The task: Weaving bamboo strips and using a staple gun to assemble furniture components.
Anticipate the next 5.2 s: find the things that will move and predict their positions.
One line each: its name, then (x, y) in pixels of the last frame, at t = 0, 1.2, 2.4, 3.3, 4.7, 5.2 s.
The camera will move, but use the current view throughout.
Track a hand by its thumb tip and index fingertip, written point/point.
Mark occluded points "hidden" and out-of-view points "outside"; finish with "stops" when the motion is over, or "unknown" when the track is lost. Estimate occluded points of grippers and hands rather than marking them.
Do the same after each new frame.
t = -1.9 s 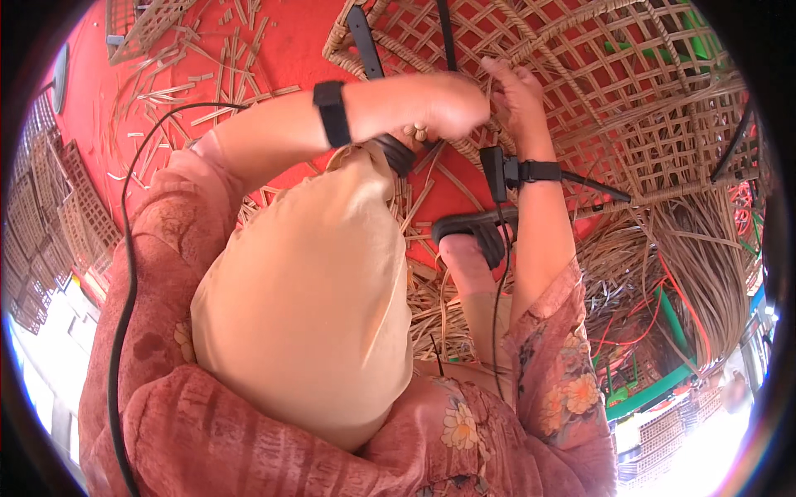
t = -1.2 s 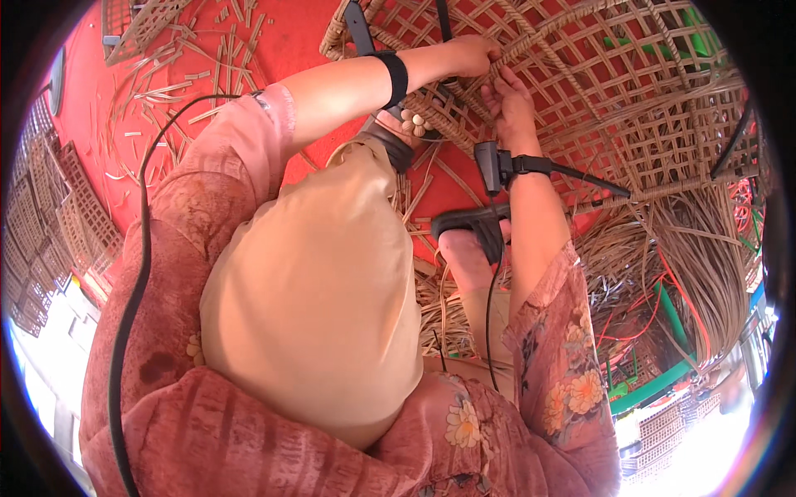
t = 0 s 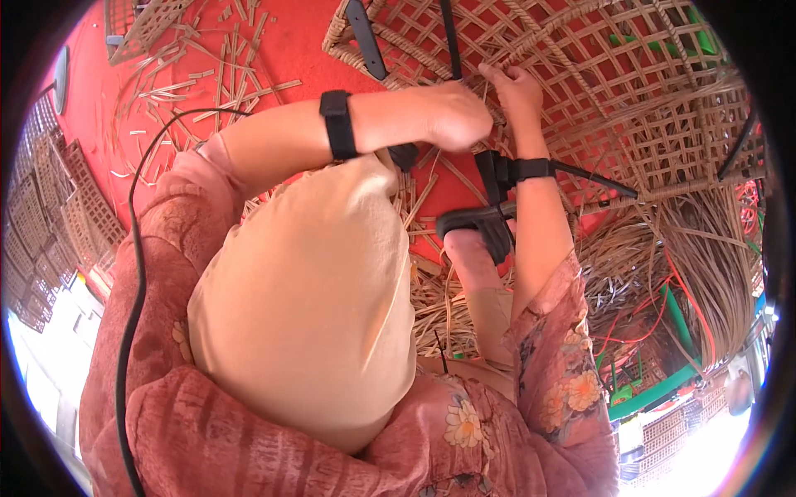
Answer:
thin brown weaving strip: (486, 94) (491, 79) (481, 89) (449, 149) (451, 134) (476, 112)
left hand: (462, 142)/(453, 127) (485, 86)/(498, 76) (468, 69)/(484, 66) (478, 105)/(464, 102) (457, 84)/(457, 80) (465, 178)/(451, 160)
right hand: (488, 67)/(496, 75) (500, 91)/(491, 83) (482, 86)/(477, 90) (483, 83)/(483, 81) (490, 91)/(491, 98) (471, 85)/(476, 79)

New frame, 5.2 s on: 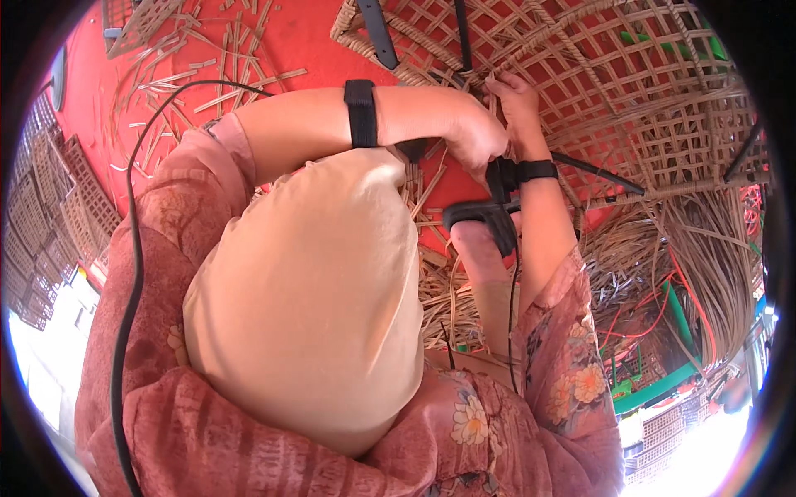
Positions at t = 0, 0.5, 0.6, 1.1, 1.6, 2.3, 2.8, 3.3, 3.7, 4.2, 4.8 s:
thin brown weaving strip: (493, 106) (486, 95) (488, 99) (495, 98) (485, 107) (505, 103) (476, 105) (475, 105) (463, 127) (472, 124) (472, 127)
left hand: (481, 172)/(467, 153) (491, 76)/(490, 66) (493, 80)/(500, 65) (487, 82)/(506, 67) (478, 75)/(495, 71) (477, 118)/(473, 117) (488, 85)/(489, 74) (488, 79)/(486, 76) (483, 81)/(491, 69) (486, 82)/(498, 73) (478, 78)/(487, 75)
right hand: (487, 78)/(491, 73) (494, 83)/(493, 79) (498, 84)/(497, 79) (510, 81)/(520, 83) (513, 82)/(518, 81) (497, 75)/(500, 81) (480, 90)/(481, 93) (483, 96)/(487, 101) (504, 89)/(509, 94) (508, 79)/(518, 84) (507, 92)/(507, 93)

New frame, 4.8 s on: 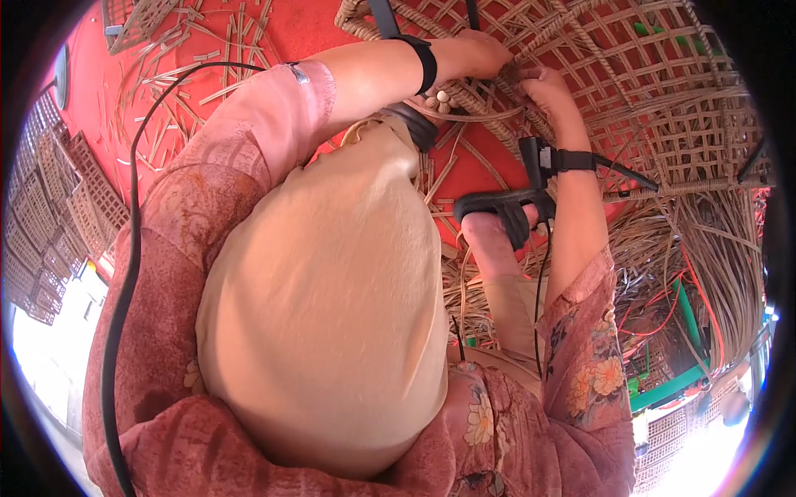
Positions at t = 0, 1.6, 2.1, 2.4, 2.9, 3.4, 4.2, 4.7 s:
woven lattice basket frame with black braces: (607, 68) (605, 69) (646, 29) (674, 40) hidden (461, 484) (456, 343) (499, 447)
left hand: (488, 67)/(497, 64) (459, 60)/(461, 55) (452, 79)/(450, 68) (456, 96)/(443, 78) (731, 163)/(666, 28) unknown
right hand: (518, 82)/(518, 82) (514, 97)/(530, 91) (491, 129)/(487, 115) (491, 148)/(490, 132) (634, 310)/(697, 293) outside (518, 496)/(561, 489) (513, 392)/(545, 406)

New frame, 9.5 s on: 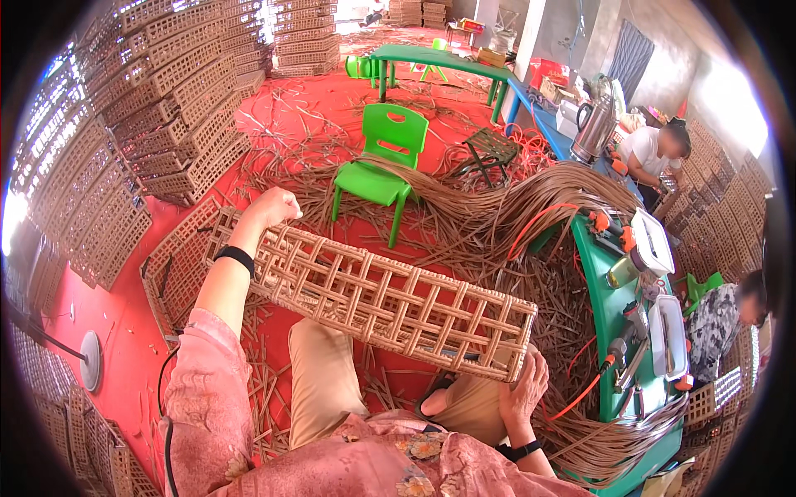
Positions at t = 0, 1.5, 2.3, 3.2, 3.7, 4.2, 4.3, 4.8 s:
woven lattice basket frame with black braces: (369, 299) (370, 306) (377, 357) (385, 349) (385, 341) (384, 349) stops
left hand: (299, 216)/(294, 213) (296, 219)/(291, 218) (274, 261)/(269, 262) (280, 259)/(273, 258) unknown
right hand: (506, 376)/(532, 354) (504, 386)/(529, 361) (501, 394)/(525, 375) (508, 399)/(527, 377) (509, 395)/(529, 375) stops

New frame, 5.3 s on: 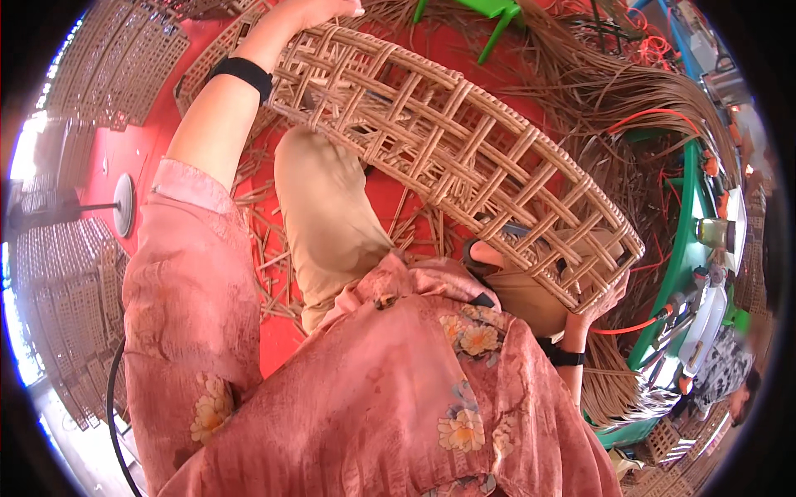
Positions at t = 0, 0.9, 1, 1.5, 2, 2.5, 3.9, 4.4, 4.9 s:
woven lattice basket frame with black braces: (445, 147) (413, 138) (401, 128) (384, 125) (381, 124) (387, 130) (383, 118) stops
thin brown weaving strip: hidden hidden hidden hidden hidden hidden (434, 61) (515, 65) (520, 57)
left hand: (359, 12)/(353, 11) (367, 5)/(363, 5) (367, 1)/(361, 2) (262, 51)/(266, 44) (295, 135)/(316, 128) (306, 135)/(331, 131) (308, 136)/(337, 131) (317, 131)/(336, 126) (324, 126)/(335, 122)
right hand: (588, 268)/(623, 263) (406, 38)/(398, 35) (368, 73)/(356, 75) (349, 91)/(334, 100) (347, 85)/(331, 97) (358, 80)/(341, 99) outside/(398, 3) (580, 12)/(571, 9) outside

